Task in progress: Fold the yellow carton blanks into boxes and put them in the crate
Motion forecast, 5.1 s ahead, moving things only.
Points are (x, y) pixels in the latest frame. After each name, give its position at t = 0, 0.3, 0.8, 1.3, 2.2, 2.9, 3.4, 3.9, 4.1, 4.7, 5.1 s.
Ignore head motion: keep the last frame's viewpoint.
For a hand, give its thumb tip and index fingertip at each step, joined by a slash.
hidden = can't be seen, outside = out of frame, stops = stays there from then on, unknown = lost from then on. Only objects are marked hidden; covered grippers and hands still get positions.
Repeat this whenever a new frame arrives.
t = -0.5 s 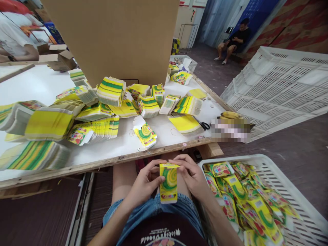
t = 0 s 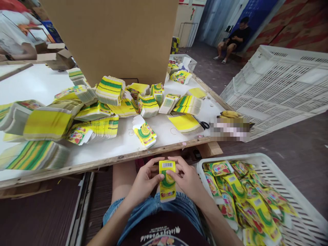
yellow carton: (167, 180) (177, 181) hidden hidden hidden hidden hidden hidden hidden hidden hidden
yellow carton: (145, 133) (145, 133) (145, 132) (171, 155) (166, 167) (175, 188) (175, 178) (179, 184) (185, 183) (224, 179) (239, 191)
left hand: (167, 176)/(166, 159) (177, 178)/(174, 162) (150, 145)/(152, 139) (164, 177)/(166, 165) (164, 165)/(162, 157) (169, 183)/(166, 160) (169, 177)/(171, 163) (174, 178)/(173, 163) (179, 177)/(177, 162) (170, 160)/(170, 145) (146, 144)/(149, 139)
right hand: (170, 169)/(168, 160) (177, 165)/(172, 159) (205, 166)/(205, 165) (178, 162)/(178, 158) (170, 170)/(172, 173) (176, 172)/(174, 177) (176, 175)/(173, 162) (181, 167)/(175, 161) (183, 169)/(179, 161) (219, 167)/(214, 165) (203, 166)/(198, 163)

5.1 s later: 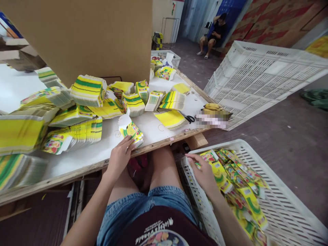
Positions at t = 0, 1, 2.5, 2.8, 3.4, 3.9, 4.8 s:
yellow carton: (132, 133) (154, 173) (160, 180) (164, 182) (204, 174) (203, 174) (202, 172)
yellow carton: hidden (131, 132) (131, 132) (131, 132) (132, 132) (131, 133) (154, 167)
left hand: (133, 144)/(135, 139) (152, 175)/(158, 162) (159, 175)/(159, 161) (165, 176)/(161, 161) (136, 148)/(132, 135) (134, 146)/(135, 139) (146, 166)/(146, 152)
right hand: (189, 158)/(185, 156) (160, 168)/(159, 166) (164, 170)/(163, 161) (165, 167)/(161, 160) (205, 168)/(204, 161) (194, 159)/(192, 158) (163, 163)/(162, 159)

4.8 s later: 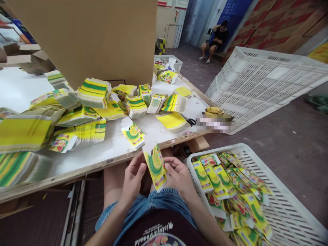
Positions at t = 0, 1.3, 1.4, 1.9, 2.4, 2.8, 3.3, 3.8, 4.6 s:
yellow carton: (155, 167) (161, 186) (162, 188) (161, 179) (164, 181) (239, 150) hidden hidden hidden
yellow carton: (133, 133) (133, 133) (133, 133) (133, 133) (133, 133) (133, 133) (135, 133) (135, 132) (166, 160)
left hand: (147, 166)/(147, 153) (160, 183)/(155, 159) (161, 183)/(157, 158) (161, 177)/(161, 159) (164, 175)/(161, 160) (159, 160)/(157, 148) (137, 145)/(135, 136) (140, 144)/(134, 136) (149, 180)/(158, 174)
right hand: (164, 164)/(163, 161) (166, 168)/(163, 170) (168, 166)/(166, 159) (164, 171)/(163, 161) (166, 167)/(162, 159) (230, 153)/(234, 147) (205, 159)/(202, 157) (164, 164)/(159, 162) (171, 161)/(163, 160)

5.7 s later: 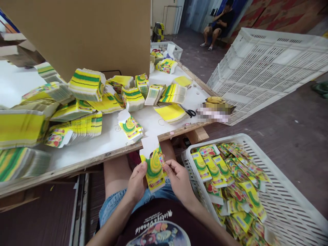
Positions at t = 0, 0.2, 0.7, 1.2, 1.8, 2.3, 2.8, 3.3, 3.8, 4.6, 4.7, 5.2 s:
yellow carton: (153, 166) (155, 170) (154, 162) (156, 171) (159, 167) (163, 181) (161, 173) (163, 175) hidden hidden hidden hidden
yellow carton: (131, 127) (131, 127) (131, 127) (131, 127) (131, 127) (131, 127) (131, 127) (131, 127) (131, 127) (157, 153) (152, 163) (152, 166)
left hand: (148, 162)/(157, 158) (152, 172)/(162, 163) (154, 163)/(156, 159) (155, 169)/(163, 162) (157, 166)/(148, 153) (160, 175)/(156, 161) (158, 169)/(159, 157) (162, 169)/(161, 155) (137, 138)/(132, 127) (149, 164)/(148, 149) (147, 160)/(150, 145) (150, 161)/(155, 151)
right hand: (162, 164)/(160, 170) (163, 164)/(160, 169) (161, 167)/(159, 170) (162, 166)/(154, 167) (164, 166)/(165, 158) (167, 164)/(165, 166) (169, 162)/(162, 156) (163, 164)/(163, 155) (195, 179)/(193, 175) (165, 156)/(165, 155) (163, 160)/(163, 159) (159, 166)/(158, 162)

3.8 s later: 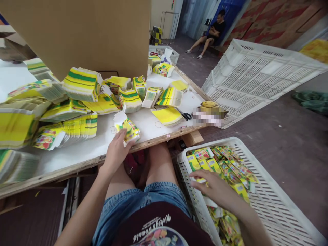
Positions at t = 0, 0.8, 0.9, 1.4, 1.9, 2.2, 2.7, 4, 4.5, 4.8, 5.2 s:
yellow carton: (128, 129) (155, 157) (151, 167) (151, 170) (154, 166) (157, 186) (156, 175) (179, 181) hidden hidden hidden
yellow carton: hidden (127, 129) (127, 129) (127, 129) (127, 129) (127, 129) (127, 129) (127, 129) (126, 130) (128, 132) (161, 161)
left hand: (134, 140)/(129, 129) (147, 168)/(146, 153) (145, 163)/(148, 148) (148, 165)/(153, 155) (153, 168)/(144, 149) (155, 179)/(153, 164) (155, 173)/(155, 160) (160, 163)/(159, 149) (131, 144)/(130, 138) (127, 153)/(131, 146) (149, 172)/(150, 155)
right hand: (192, 182)/(190, 178) (163, 160)/(162, 159) (161, 164)/(161, 162) (157, 170)/(155, 165) (159, 168)/(162, 152) (164, 168)/(162, 167) (165, 166)/(161, 156) (179, 168)/(175, 163) (172, 174)/(169, 169) (166, 157)/(159, 159) (169, 163)/(168, 159)

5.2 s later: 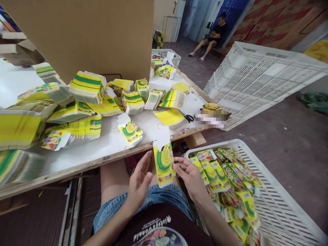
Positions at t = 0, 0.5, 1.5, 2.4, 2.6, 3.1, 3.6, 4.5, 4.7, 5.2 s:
yellow carton: (164, 163) (157, 169) (166, 187) (165, 178) (164, 179) hidden hidden hidden hidden hidden
yellow carton: (130, 131) (130, 131) (130, 131) (130, 131) (130, 131) (131, 130) (131, 131) (157, 172) (156, 168) (161, 173)
left hand: (152, 173)/(153, 156) (157, 167)/(161, 163) (164, 181)/(163, 162) (166, 176)/(165, 160) (163, 174)/(163, 159) (147, 154)/(143, 138) (128, 151)/(131, 143) (155, 172)/(163, 161) (157, 167)/(160, 162) (158, 172)/(153, 153)
right hand: (172, 165)/(171, 161) (163, 171)/(163, 172) (174, 165)/(171, 160) (168, 172)/(169, 161) (169, 171)/(166, 160) (199, 179)/(198, 175) (169, 162)/(163, 163) (164, 169)/(163, 167) (161, 171)/(162, 173) (166, 171)/(166, 155)

